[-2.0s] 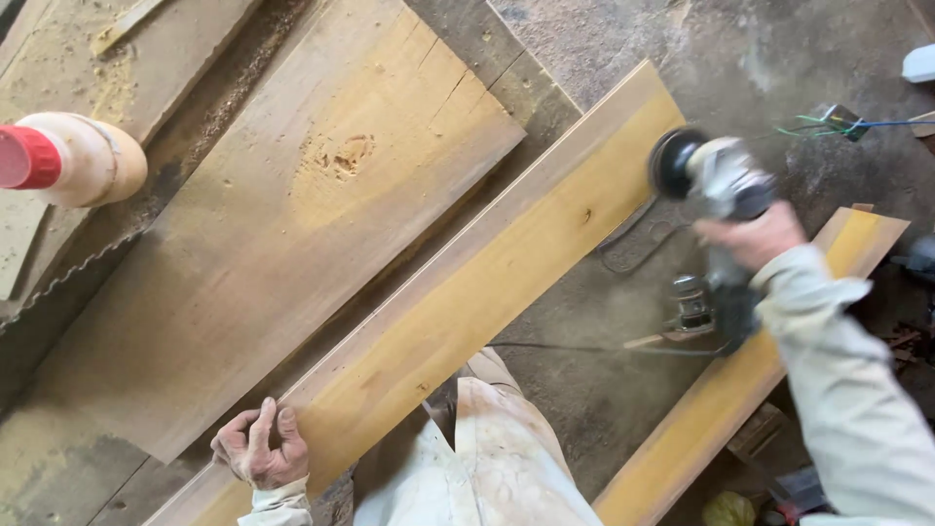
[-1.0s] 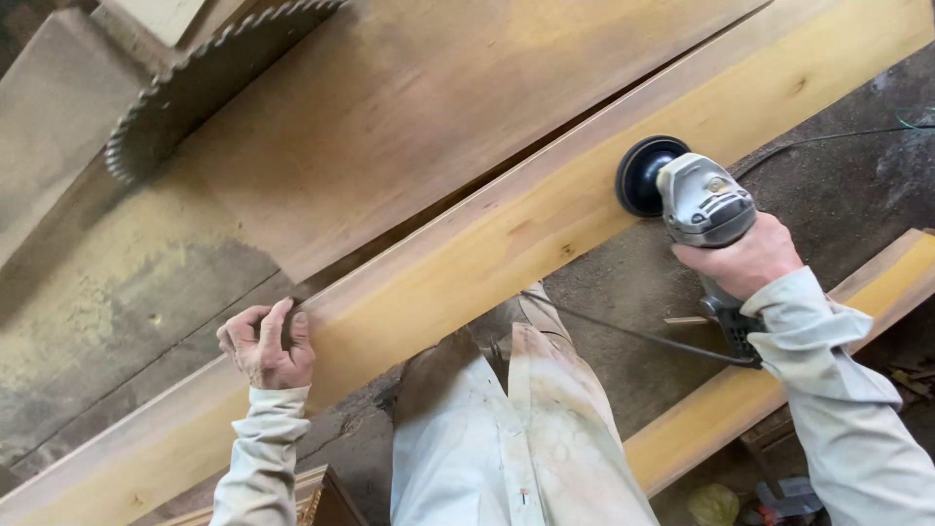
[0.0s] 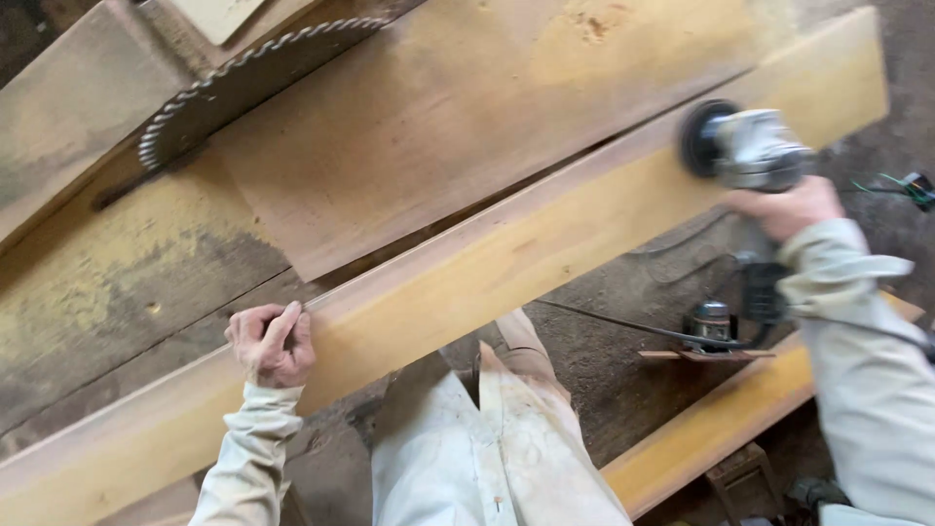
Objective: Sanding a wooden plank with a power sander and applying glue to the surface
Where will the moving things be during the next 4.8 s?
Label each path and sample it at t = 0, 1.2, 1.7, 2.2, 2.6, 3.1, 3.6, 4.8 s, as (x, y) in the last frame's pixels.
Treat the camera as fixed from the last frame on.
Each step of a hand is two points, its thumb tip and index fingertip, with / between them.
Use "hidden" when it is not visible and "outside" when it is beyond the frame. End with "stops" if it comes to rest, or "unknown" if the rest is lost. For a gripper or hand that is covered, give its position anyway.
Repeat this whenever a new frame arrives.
angle grinder with sanding disc: (760, 168) hidden (309, 346) (101, 449) outside outside outside (6, 253)
long yellow wooden plank: (263, 380) (263, 380) (263, 380) (263, 380) (270, 372) (352, 315) (399, 285) (339, 323)
left hand: (303, 313)/(301, 308) (275, 328)/(279, 308) (342, 498)/(312, 442) outside outside outside outside outside

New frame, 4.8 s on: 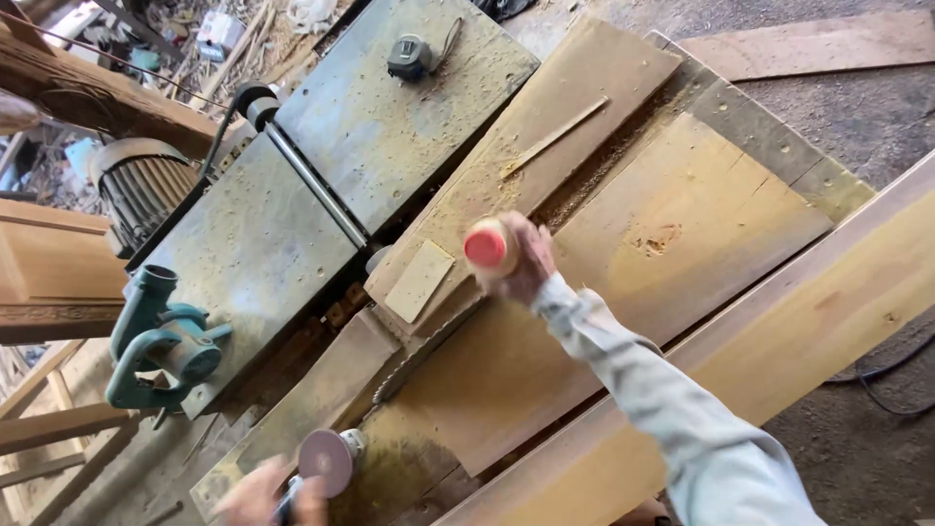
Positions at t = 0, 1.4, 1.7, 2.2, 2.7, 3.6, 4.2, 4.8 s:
white glue bottle: (505, 248) (632, 443) (641, 297) (636, 276) stops
red bottle cap: (485, 247) (570, 433) (542, 356) stops
thin wooden stick: (555, 136) (555, 136) (555, 136) (555, 136) (570, 133) (664, 219) (664, 219) (661, 205)
flat cream rectangular scraper: (418, 281) (418, 281) (418, 281) (432, 274) (474, 398) (570, 470) (516, 507) (496, 404)
left hand: (312, 470)/(286, 454) (584, 450)/(570, 397) (566, 365)/(534, 364) (438, 313)/(403, 291) (463, 418)/(460, 408) (549, 501)/(549, 467) outside/(501, 523) (487, 446)/(497, 413)
right hand: (475, 262)/(478, 233) (615, 495)/(614, 379) (628, 344)/(647, 266) (690, 188)/(670, 184) (598, 132)/(599, 126) (673, 343)/(672, 376) (550, 470)/(544, 496) (697, 245)/(709, 206)

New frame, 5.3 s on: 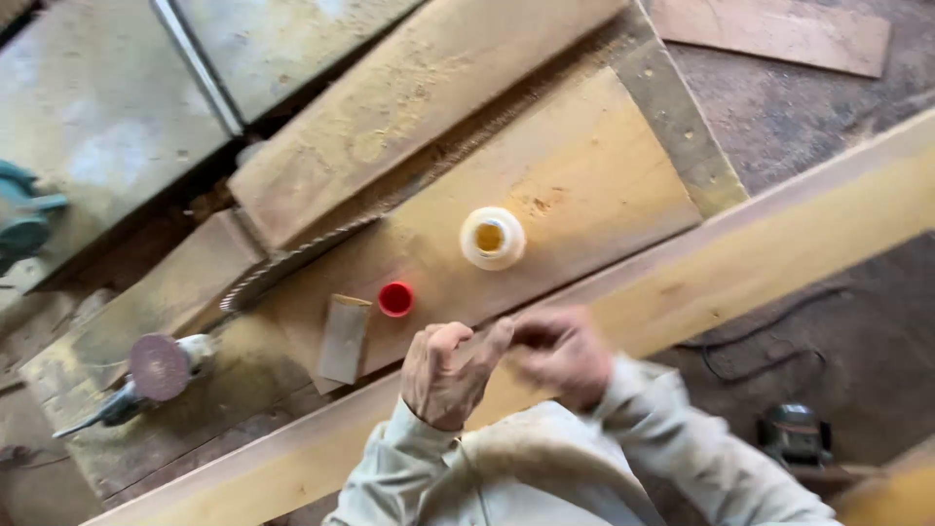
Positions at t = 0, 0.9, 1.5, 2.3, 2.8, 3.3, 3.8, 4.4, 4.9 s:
white glue bottle: (492, 238) (494, 252) (521, 327) (622, 329) (735, 291) (798, 237) (761, 249) (731, 260) (731, 271)
thin wooden stick: (504, 339) (475, 296) (469, 391) (548, 362) (580, 315) (598, 330) (557, 339) (447, 390) (470, 400)
left hand: (479, 336)/(504, 325) (482, 276)/(485, 273) (489, 375)/(495, 377) (526, 345)/(531, 343) (549, 310)/(553, 309) (577, 335)/(575, 328) (538, 342)/(537, 337) (434, 396)/(436, 395) (457, 417)/(454, 405)
right hand: (505, 348)/(502, 352) (476, 283)/(504, 219) (506, 345)/(539, 297) (593, 357)/(645, 301) (691, 311)/(761, 263) (752, 254)/(836, 210) (719, 275)/(794, 216) (697, 288)/(755, 222) (697, 297)/(752, 233)

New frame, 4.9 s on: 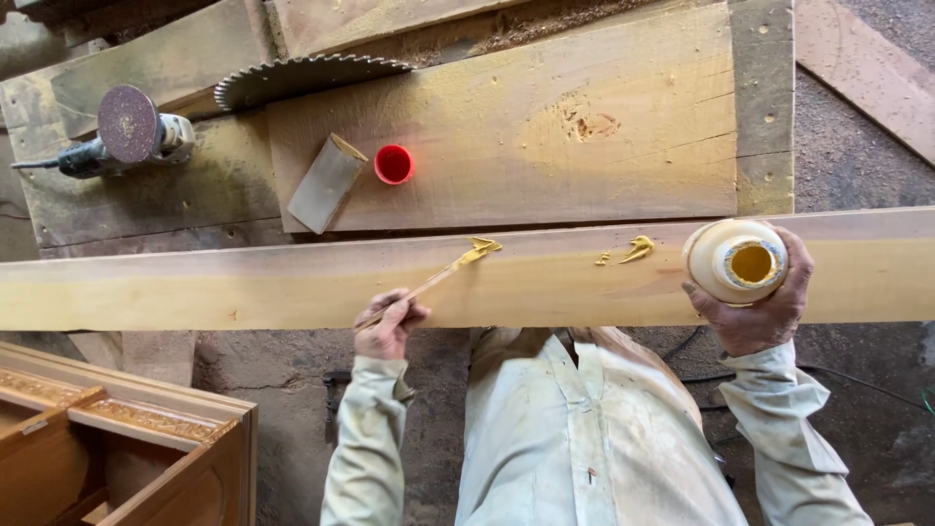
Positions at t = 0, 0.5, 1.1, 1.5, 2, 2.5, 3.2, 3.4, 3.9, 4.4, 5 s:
white glue bottle: (736, 263) (608, 275) (630, 154) (654, 122) stops
thin wooden stick: (424, 286) (478, 305) (586, 126) (622, 98) (674, 59) stops
flat cream rectangular scraper: (327, 183) (327, 183) (327, 183) (334, 174) (579, 310) (666, 270) (632, 269) (617, 281) (696, 273) (680, 296) (737, 299)
left hand: (405, 305)/(407, 293) (481, 295)/(487, 293) (390, 182)/(358, 134) (347, 203)/(310, 174) (545, 309)/(571, 290) (660, 294)/(664, 279) (625, 295)/(632, 274) (603, 309)/(619, 284) (680, 294)/(696, 270) (664, 320)/(681, 300) (723, 321)/(740, 308)
right hand: (688, 280)/(778, 232) (575, 311)/(628, 234) (596, 190)/(663, 129) (648, 173)/(742, 127) (591, 316)/(590, 319) (640, 350)/(635, 351) (659, 314)/(650, 309) (656, 312)/(649, 305) (655, 313)/(649, 305) (664, 312)/(659, 302) (651, 328)/(648, 319)

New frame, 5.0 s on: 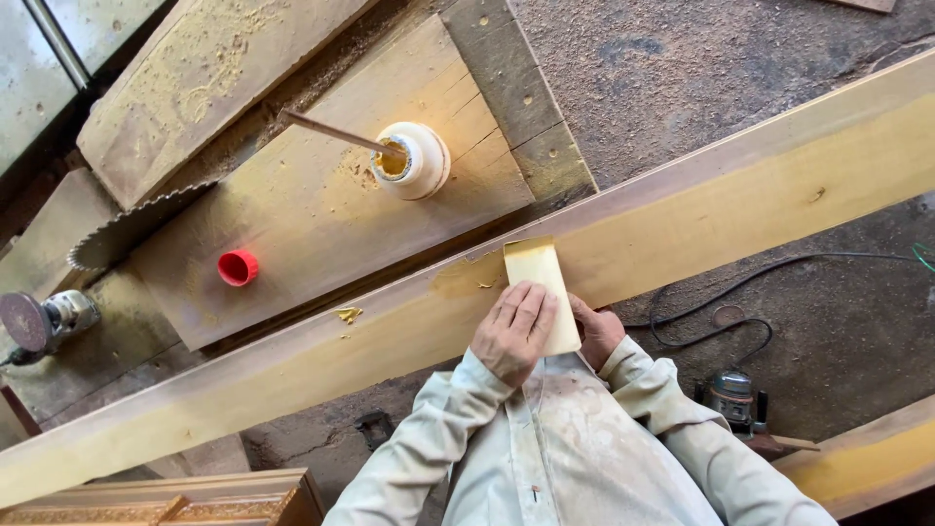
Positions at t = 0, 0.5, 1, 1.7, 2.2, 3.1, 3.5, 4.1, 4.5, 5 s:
flat cream rectangular scraper: (541, 297) (539, 287) (537, 280) (518, 310) (477, 306) (509, 323) (499, 337) (552, 269) (429, 332) (667, 236)
left hand: (542, 318)/(556, 299) (541, 306)/(553, 284) (539, 298)/(551, 277) (520, 332)/(531, 311) (476, 334)/(491, 304) (507, 346)/(522, 323) (494, 362)/(514, 340) (544, 283)/(566, 268) (400, 351)/(439, 331) (657, 273)/(673, 236)
right hand: (564, 309)/(568, 296) (563, 307)/(568, 294) (562, 302)/(566, 293) (563, 302)/(565, 296) (566, 304)/(568, 295) (562, 303)/(563, 297) (563, 301)/(565, 295) (558, 297)/(559, 292) (624, 267)/(615, 270) (584, 263)/(584, 274)

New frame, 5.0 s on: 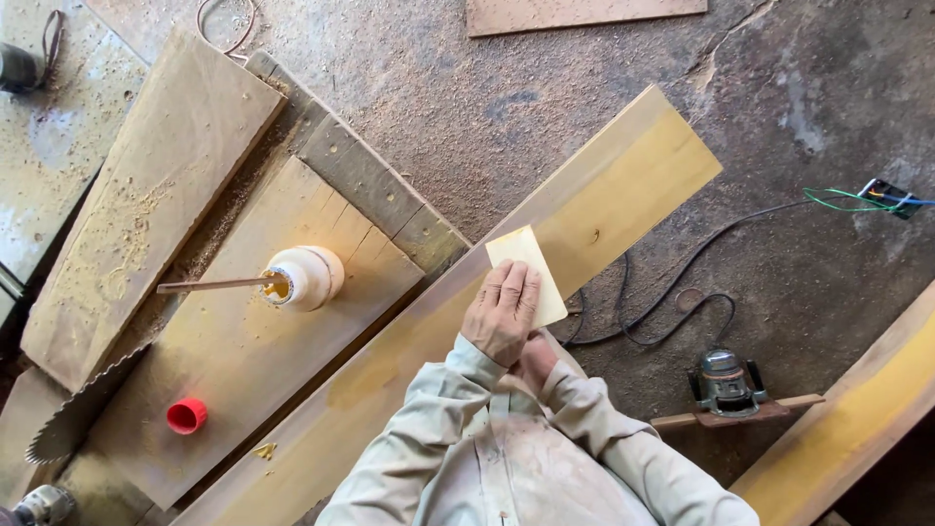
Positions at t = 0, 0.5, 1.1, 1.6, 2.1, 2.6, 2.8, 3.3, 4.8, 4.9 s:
flat cream rectangular scraper: (526, 278) (478, 313) (476, 341) (469, 317) (478, 311) (504, 324) (520, 276) (518, 298) (549, 310) (545, 327)
left hand: (538, 308)/(539, 274) (483, 334)/(489, 308) (480, 367)/(492, 339) (474, 340)/(483, 309) (481, 336)/(494, 301) (512, 352)/(517, 317) (525, 297)/(535, 271) (522, 318)/(539, 293) (546, 316)/(554, 303) (542, 333)/(548, 317)
right hand: (511, 307)/(518, 316) (511, 335)/(515, 333) (512, 344)/(511, 330) (499, 347)/(497, 336) (544, 299)/(533, 301) (538, 297)/(532, 301) (540, 300)/(532, 303) (537, 304)/(528, 307) (587, 275)/(558, 276) (585, 270)/(562, 268)

